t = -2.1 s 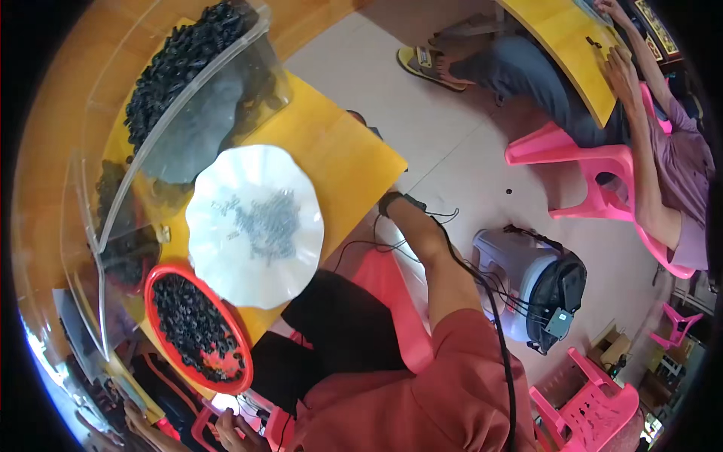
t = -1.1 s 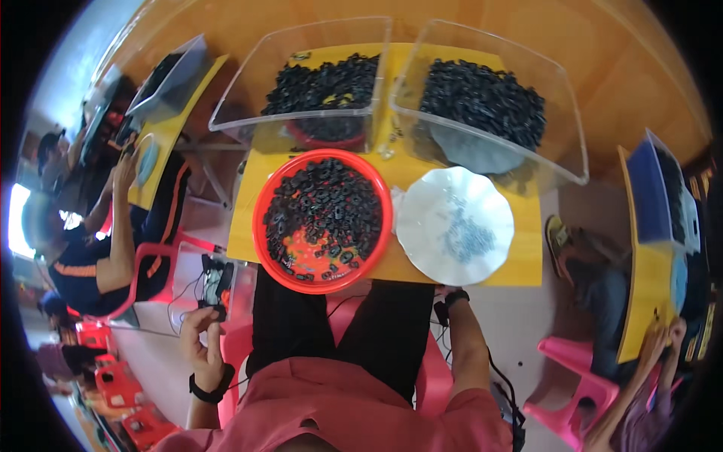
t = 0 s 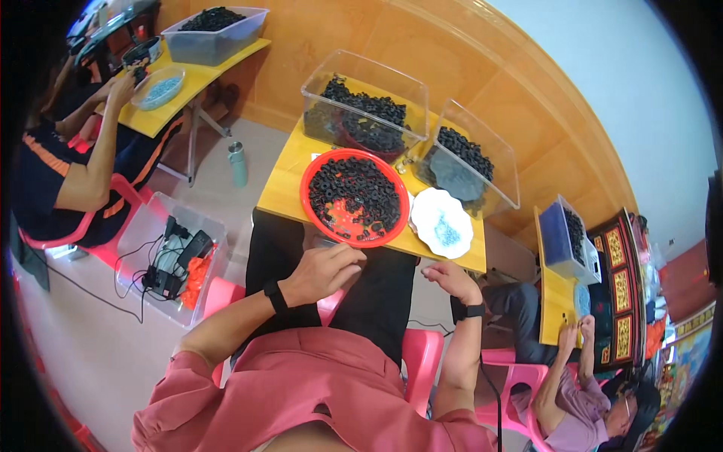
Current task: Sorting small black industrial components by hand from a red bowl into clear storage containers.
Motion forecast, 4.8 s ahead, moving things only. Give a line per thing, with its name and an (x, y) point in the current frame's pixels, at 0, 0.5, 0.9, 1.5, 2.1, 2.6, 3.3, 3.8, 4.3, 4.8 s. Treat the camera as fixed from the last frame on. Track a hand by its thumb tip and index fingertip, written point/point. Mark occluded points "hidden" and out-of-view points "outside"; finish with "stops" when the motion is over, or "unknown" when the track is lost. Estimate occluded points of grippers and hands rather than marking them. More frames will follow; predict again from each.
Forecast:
small black plastic component: hidden hidden hidden hidden hidden (341, 250) (332, 243) (324, 234) (322, 228) (313, 218)
left hand: (356, 272)/(360, 259) (313, 293)/(313, 289) (344, 249)/(348, 240) (359, 183)/(360, 179) (361, 179)/(365, 173) (338, 249)/(342, 245) (328, 237)/(334, 233) (320, 232)/(326, 226) (313, 226)/(323, 218) (305, 215)/(312, 207)
right hand: (424, 273)/(426, 276) (346, 291)/(351, 286) (341, 287)/(347, 288) (345, 277)/(345, 279) (346, 281)/(347, 283) (340, 262)/(353, 242) (366, 213)/(368, 208) (395, 193)/(401, 187) (433, 228)/(433, 226) (351, 222)/(351, 218)

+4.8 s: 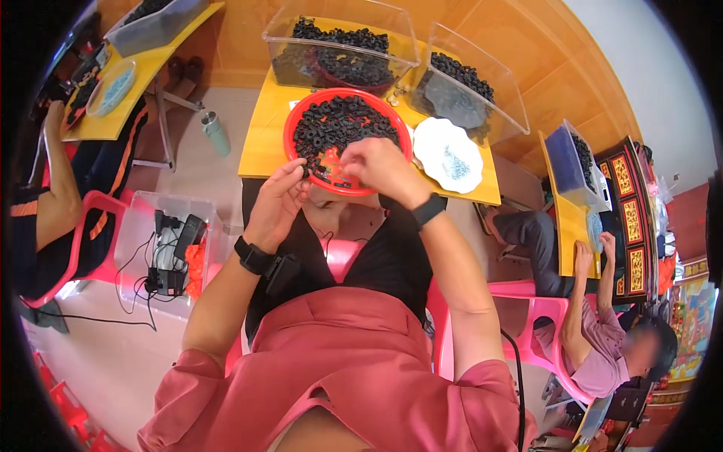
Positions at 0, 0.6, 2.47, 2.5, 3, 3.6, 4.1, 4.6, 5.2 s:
small black plastic component: (305, 172) (308, 170) (334, 141) (336, 141) (342, 147) (343, 149) (343, 147) (350, 156) (349, 150)
tiny pale blue insert: (341, 169) (321, 167) (336, 138) (338, 138) (345, 144) (345, 146) (345, 145) hidden hidden
left hand: (295, 170)/(301, 159) (298, 169)/(304, 161) (332, 148)/(331, 146) (333, 148)/(331, 146) (339, 154)/(336, 153) (335, 156)/(334, 156) (335, 153)/(336, 154) (341, 155)/(339, 148) (341, 155)/(339, 152)
right hand: (349, 168)/(348, 163) (338, 166)/(336, 162) (341, 141)/(337, 135) (342, 141)/(337, 135) (350, 144)/(345, 140) (352, 146)/(343, 145) (352, 151)/(350, 146) (358, 157)/(356, 159) (357, 151)/(348, 154)

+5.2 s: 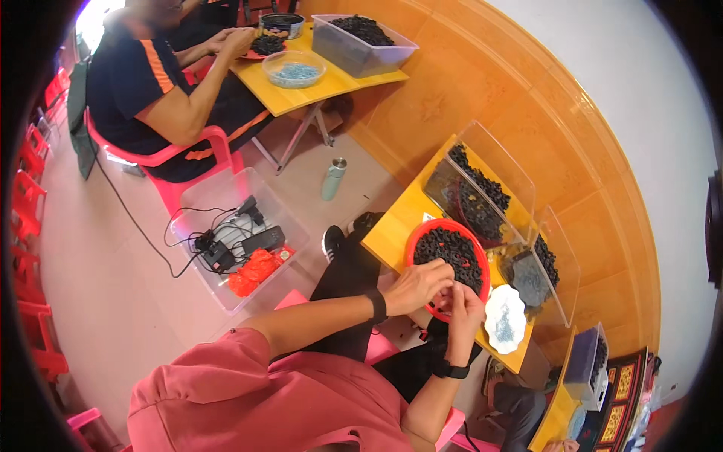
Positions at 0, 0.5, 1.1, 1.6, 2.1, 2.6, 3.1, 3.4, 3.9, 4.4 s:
small black plastic component: (453, 282) (447, 264) (453, 277) (453, 277) (449, 261) (452, 265) (445, 264) (445, 265) (442, 260) (437, 255)
left hand: (448, 284)/(446, 280) (442, 264)/(447, 259) (447, 272)/(450, 268) (445, 272)/(447, 269) (441, 258)/(450, 254) (443, 264)/(450, 260) (438, 260)/(442, 257) (439, 262)/(442, 259) (436, 257)/(442, 256) (430, 250)/(435, 246)
right hand: (457, 287)/(448, 284) (458, 282)/(458, 275) (460, 286)/(462, 279) (459, 289)/(462, 277) (464, 284)/(469, 272) (457, 284)/(460, 268) (437, 288)/(449, 268) (438, 288)/(448, 268) (486, 292)/(455, 270) (495, 311)/(492, 273)

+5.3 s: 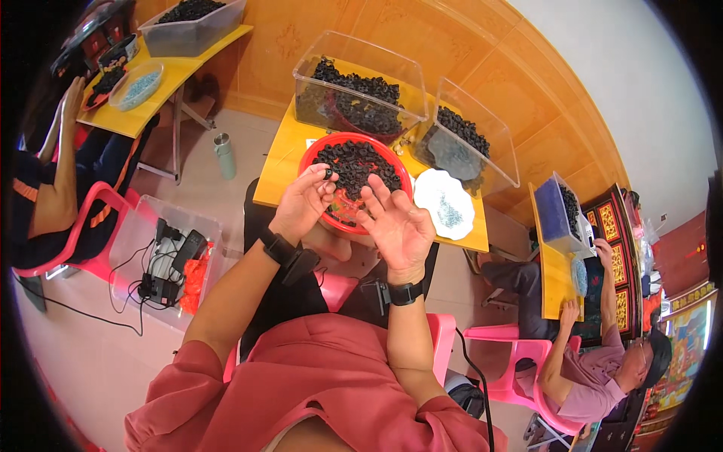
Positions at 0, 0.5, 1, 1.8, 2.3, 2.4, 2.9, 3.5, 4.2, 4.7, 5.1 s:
right hand: (412, 207)/(406, 213) (412, 207)/(406, 210) (411, 208)/(408, 210) (411, 204)/(410, 204) (412, 203)/(409, 200) (415, 202)/(407, 198) (426, 196)/(415, 212) (397, 194)/(398, 192) (357, 184)/(360, 180) (361, 178)/(365, 176) (365, 181)/(367, 181)

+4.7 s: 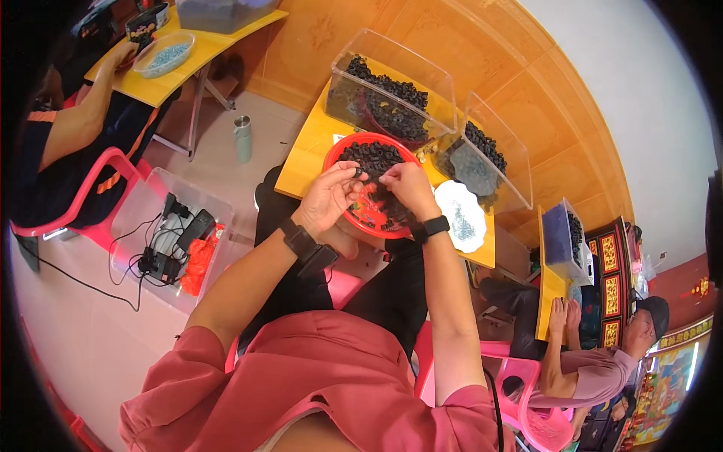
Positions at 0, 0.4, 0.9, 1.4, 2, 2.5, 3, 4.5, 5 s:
small black plastic component: (358, 172) (356, 172) (358, 172) (370, 180) (377, 191) (378, 195) (382, 203) (385, 211) (384, 203)
small black plastic component: (381, 182) (385, 188) (387, 183) (380, 189) (384, 197) (386, 197) (388, 205) (387, 211) (386, 204)
left hand: (347, 170)/(352, 165) (347, 171)/(352, 166) (348, 170)/(353, 166) (361, 180)/(365, 175) (368, 191)/(372, 185) (371, 193)/(377, 188) (375, 204)/(378, 197) (378, 213)/(381, 209) (376, 202)/(377, 198)
right hand: (382, 180)/(386, 179) (385, 184)/(388, 184) (388, 190)/(389, 179) (388, 198)/(387, 185) (386, 206)/(394, 183) (390, 205)/(399, 183) (393, 209)/(404, 192) (393, 215)/(403, 200) (379, 212)/(396, 184)

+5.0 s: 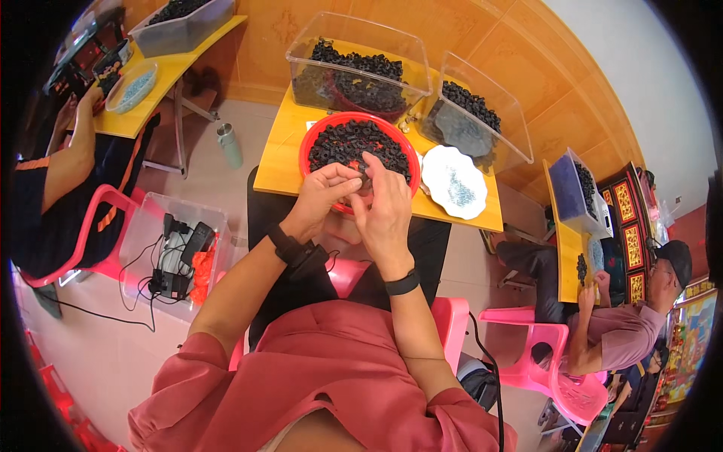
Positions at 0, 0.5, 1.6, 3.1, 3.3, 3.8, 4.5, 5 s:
small black plastic component: (364, 181) (364, 180) (371, 183) (372, 191) (373, 192) (372, 193) (371, 189) (366, 181)
left hand: (356, 181)/(358, 177) (359, 180)/(366, 182) (364, 189)/(374, 182) (365, 193)/(373, 183) (367, 195)/(374, 182) (365, 195)/(370, 190) (365, 191)/(374, 187) (362, 187)/(368, 185)
right hand: (360, 191)/(369, 158) (356, 191)/(377, 155) (377, 178)/(374, 207) (378, 179)/(385, 209) (380, 179)/(383, 209) (378, 181)/(382, 209) (377, 179)/(381, 210) (374, 181)/(370, 181)

